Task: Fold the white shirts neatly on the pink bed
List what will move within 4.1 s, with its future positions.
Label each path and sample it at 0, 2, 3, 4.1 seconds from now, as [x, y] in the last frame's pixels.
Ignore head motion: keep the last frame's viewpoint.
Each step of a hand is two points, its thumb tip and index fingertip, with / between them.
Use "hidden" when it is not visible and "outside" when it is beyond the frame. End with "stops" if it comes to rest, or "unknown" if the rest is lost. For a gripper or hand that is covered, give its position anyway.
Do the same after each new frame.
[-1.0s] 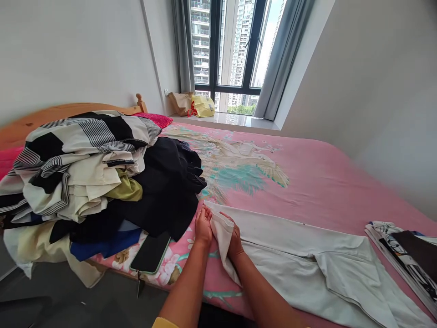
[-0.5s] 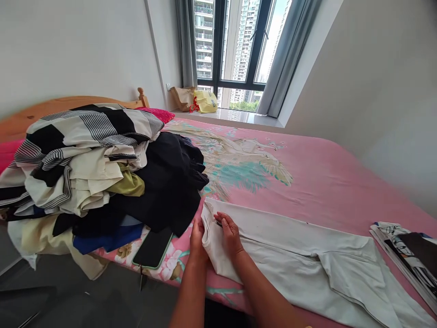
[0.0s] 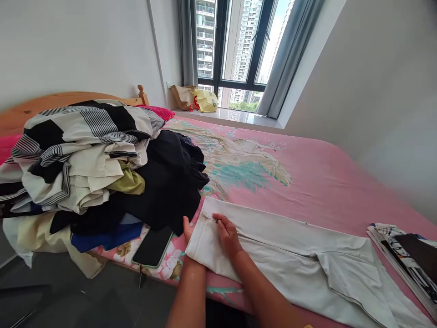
white shirt: [304, 259] [334, 279] [334, 267] [331, 274]
left hand: [191, 215]/[213, 210] [270, 252]/[261, 230] [288, 293]/[280, 254] [225, 274]/[220, 257]

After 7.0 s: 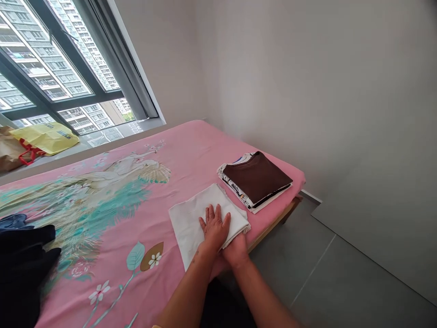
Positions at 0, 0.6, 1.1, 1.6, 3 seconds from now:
white shirt: [207, 219] [208, 224] [205, 226] [194, 235] [166, 291]
left hand: [228, 214]/[218, 205] [215, 262]/[213, 239] [191, 270]/[199, 249] [176, 292]/[189, 280] outside
right hand: [229, 217]/[215, 211] [255, 236]/[255, 230] [234, 221]/[238, 221] unknown

